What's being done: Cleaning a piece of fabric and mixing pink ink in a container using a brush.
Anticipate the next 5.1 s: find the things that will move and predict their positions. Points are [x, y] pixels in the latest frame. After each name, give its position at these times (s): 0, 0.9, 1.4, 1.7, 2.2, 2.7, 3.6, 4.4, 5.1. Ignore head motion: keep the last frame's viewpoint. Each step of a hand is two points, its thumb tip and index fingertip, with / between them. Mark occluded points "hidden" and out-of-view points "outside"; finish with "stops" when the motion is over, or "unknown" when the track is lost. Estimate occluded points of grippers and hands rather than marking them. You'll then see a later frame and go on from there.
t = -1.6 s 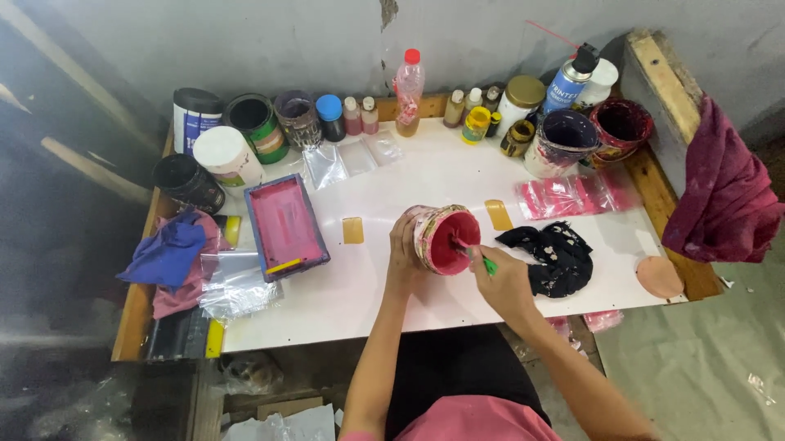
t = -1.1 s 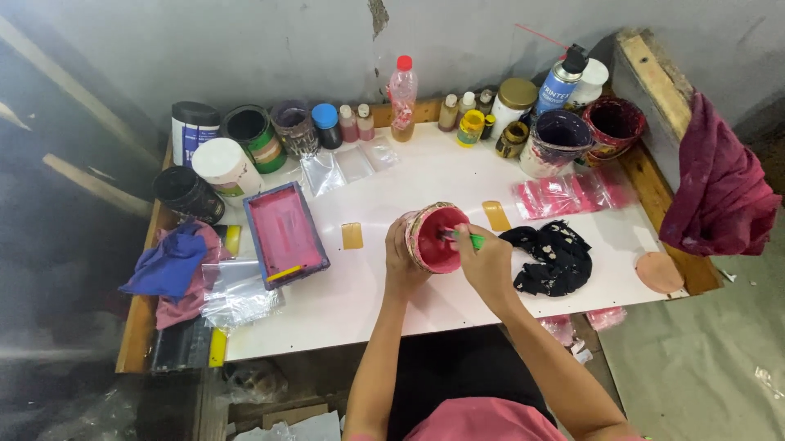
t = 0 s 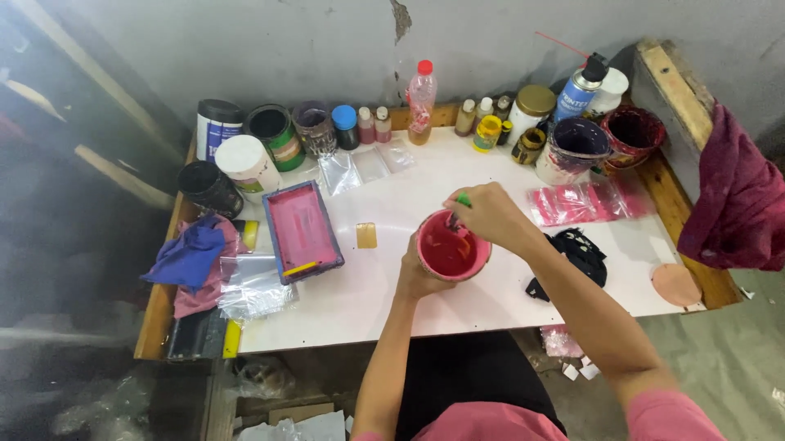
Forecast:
tub of pink ink: [453, 246] [452, 255] [443, 241] [445, 233] [452, 239] [453, 240] [456, 240] [451, 240] [427, 229]
green-handled spatula: [457, 212] [439, 244] [456, 238] [445, 242] [460, 253] [466, 255] [469, 251] [485, 260] [483, 225]
left hand: [466, 279]/[429, 221] [468, 283]/[443, 226] [462, 271]/[423, 217] [460, 261]/[420, 216] [463, 270]/[427, 220] [462, 273]/[427, 220] [462, 261]/[429, 217] [454, 250]/[425, 220] [457, 251]/[404, 211]
right hand: [446, 207]/[445, 210] [429, 253]/[431, 258] [452, 245]/[443, 245] [448, 256]/[440, 259] [470, 271]/[463, 275] [476, 271]/[468, 274] [479, 268]/[471, 268] [489, 252]/[483, 251] [528, 236]/[517, 232]

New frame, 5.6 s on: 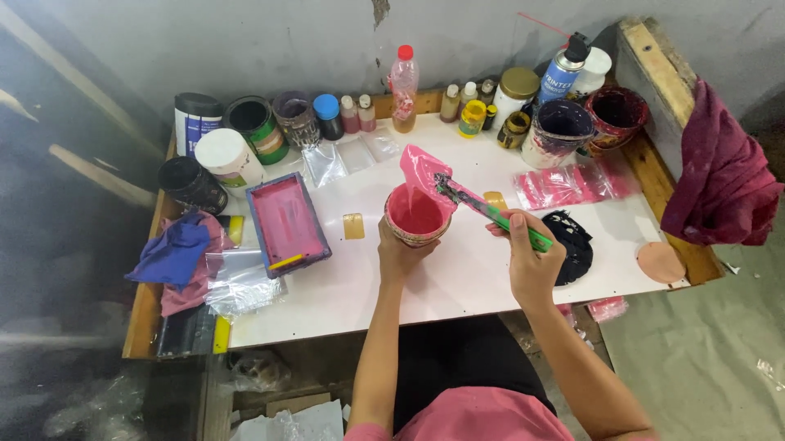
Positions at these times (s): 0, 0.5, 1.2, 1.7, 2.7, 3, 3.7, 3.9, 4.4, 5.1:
tub of pink ink: [417, 216] [418, 217] [422, 217] [440, 230] [436, 230] [438, 230] [438, 230] [436, 227] stops
green-handled spatula: [471, 200] [465, 208] [455, 230] [459, 250] [455, 250] [451, 252] [450, 239] [450, 248] [442, 244] [440, 255]
left hand: [441, 242]/[392, 204] [440, 245]/[392, 206] [445, 239]/[396, 204] [447, 245]/[415, 212] [444, 247]/[412, 212] [448, 245]/[415, 212] [444, 246]/[412, 213] [450, 245]/[411, 210] [450, 247]/[406, 205] [452, 248]/[407, 205]
right hand: [517, 215]/[504, 213] [495, 223]/[484, 223] [473, 242]/[466, 240] [462, 265]/[456, 263] [467, 271]/[454, 269] [457, 271]/[448, 268] [460, 257]/[453, 253] [460, 268]/[452, 266] [453, 264]/[445, 261] [456, 274]/[445, 275]

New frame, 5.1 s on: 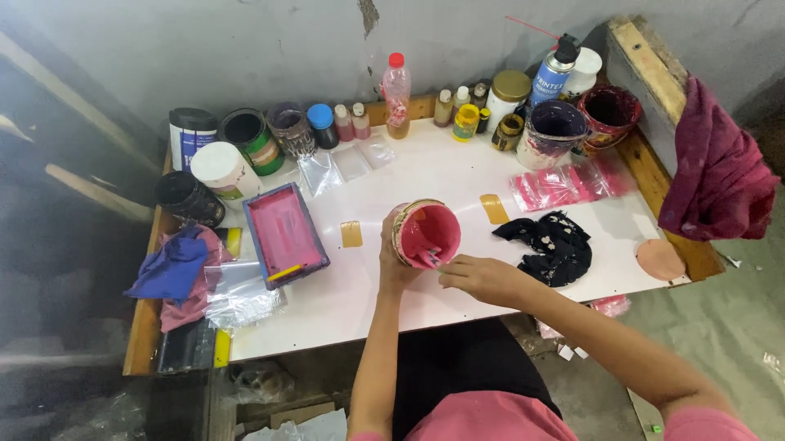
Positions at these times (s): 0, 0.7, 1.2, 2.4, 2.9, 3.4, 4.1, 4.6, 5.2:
tub of pink ink: [426, 234] [437, 238] [431, 238] [404, 228] [407, 225] [408, 225] [409, 228] [427, 237] [424, 233]
green-handled spatula: [435, 261] [457, 252] [469, 256] [455, 215] [460, 210] [461, 214] [453, 225] [463, 243] [460, 263]
left hand: [447, 253]/[401, 212] [450, 258]/[417, 221] [433, 247]/[413, 222] [434, 239]/[383, 206] [437, 243]/[386, 211] [437, 244]/[384, 211] [435, 241]/[387, 211] [439, 252]/[407, 223] [430, 243]/[406, 224]
right hand: [453, 279]/[441, 281] [467, 264]/[459, 265] [482, 252]/[475, 251] [503, 226]/[493, 222] [508, 224]/[497, 219] [505, 232]/[493, 227] [489, 235]/[476, 236] [462, 246]/[455, 242] [475, 263]/[468, 257]

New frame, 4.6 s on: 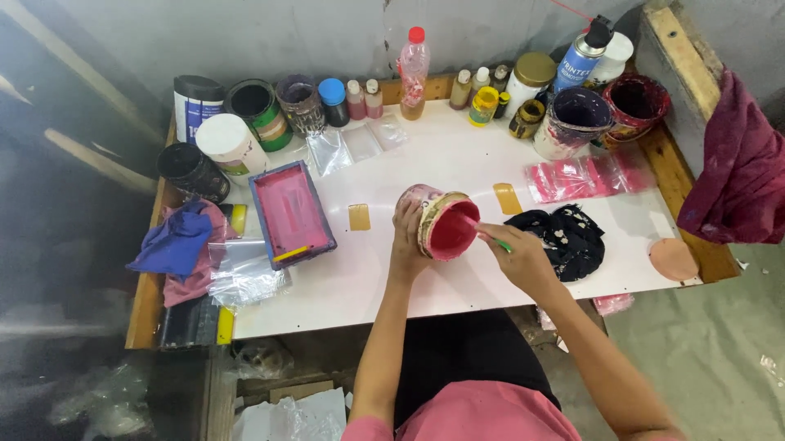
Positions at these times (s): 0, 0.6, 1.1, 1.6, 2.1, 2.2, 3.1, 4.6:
green-handled spatula: [481, 232] [473, 251] [470, 230] [471, 245] [467, 241] [467, 233] [443, 246] [465, 215]
left hand: [452, 238]/[422, 207] [443, 229]/[421, 208] [445, 243]/[407, 205] [440, 235]/[420, 207] [439, 227]/[409, 206] [449, 231]/[404, 202] [454, 237]/[406, 198] [466, 263]/[433, 207]
right hand: [479, 235]/[472, 229] [489, 252]/[482, 245] [477, 233]/[471, 228] [468, 246]/[465, 243] [487, 236]/[478, 233] [486, 229]/[479, 226] [455, 261]/[444, 260] [497, 219]/[479, 228]

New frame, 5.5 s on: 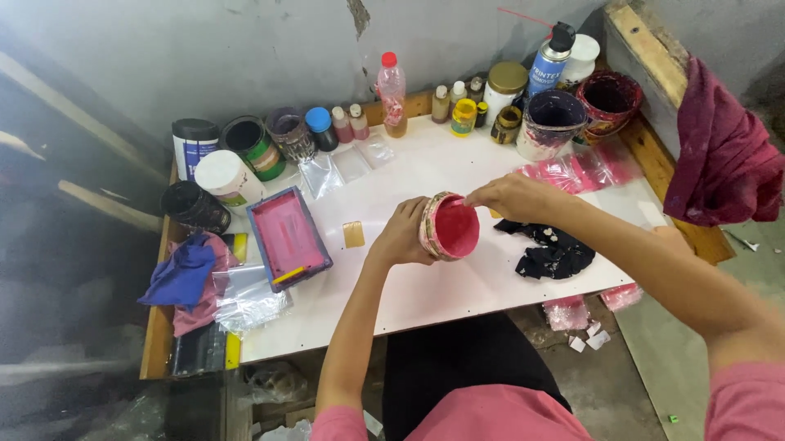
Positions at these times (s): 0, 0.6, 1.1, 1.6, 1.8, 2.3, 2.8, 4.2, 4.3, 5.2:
tub of pink ink: [448, 227] [444, 231] [441, 228] [452, 221] [453, 218] [450, 218] [450, 225] [426, 223] stops
green-handled spatula: [462, 202] [473, 219] [466, 234] [470, 208] [472, 206] [473, 210] [473, 226] [457, 249] [453, 254] [446, 222]
left hand: [436, 262]/[439, 203] [444, 260]/[428, 212] [449, 253]/[420, 208] [437, 250]/[435, 196] [436, 249]/[439, 193] [438, 246]/[432, 191] [440, 244]/[442, 200] [426, 231]/[417, 209] [425, 231]/[414, 209] [439, 249]/[391, 205]
right hand: [482, 201]/[468, 205] [487, 223]/[477, 220] [492, 247]/[491, 244] [500, 216]/[494, 209] [503, 214]/[499, 213] [504, 219]/[497, 216] [499, 233]/[498, 233] [470, 257]/[469, 264] [465, 257]/[461, 268] [465, 230]/[473, 235]

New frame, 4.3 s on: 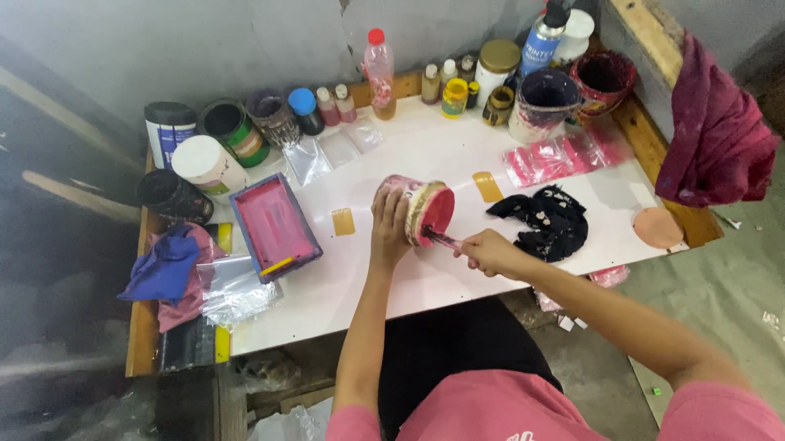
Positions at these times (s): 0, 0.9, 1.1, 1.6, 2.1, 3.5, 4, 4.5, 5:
tub of pink ink: [420, 211] [415, 211] [419, 209] [451, 241] [432, 234] [422, 204] [413, 209] [398, 206] [383, 193]
green-handled spatula: [446, 241] [439, 209] [437, 201] [434, 218] [417, 212] [436, 201] [430, 227] [413, 227] [415, 188]
left hand: [418, 219]/[407, 196] [432, 236]/[383, 192] [438, 236]/[389, 195] [459, 280]/[437, 207] [452, 272]/[413, 193] [430, 229]/[402, 179] [429, 229]/[391, 192] [419, 225]/[372, 195] [421, 194]/[354, 173]
right hand: [459, 244]/[455, 255] [459, 216]/[467, 222] [449, 211]/[457, 218] [434, 195]/[438, 200] [428, 194]/[433, 195] [454, 208]/[454, 211] [435, 231]/[445, 246] [426, 230]/[418, 245] [435, 204]/[431, 216]

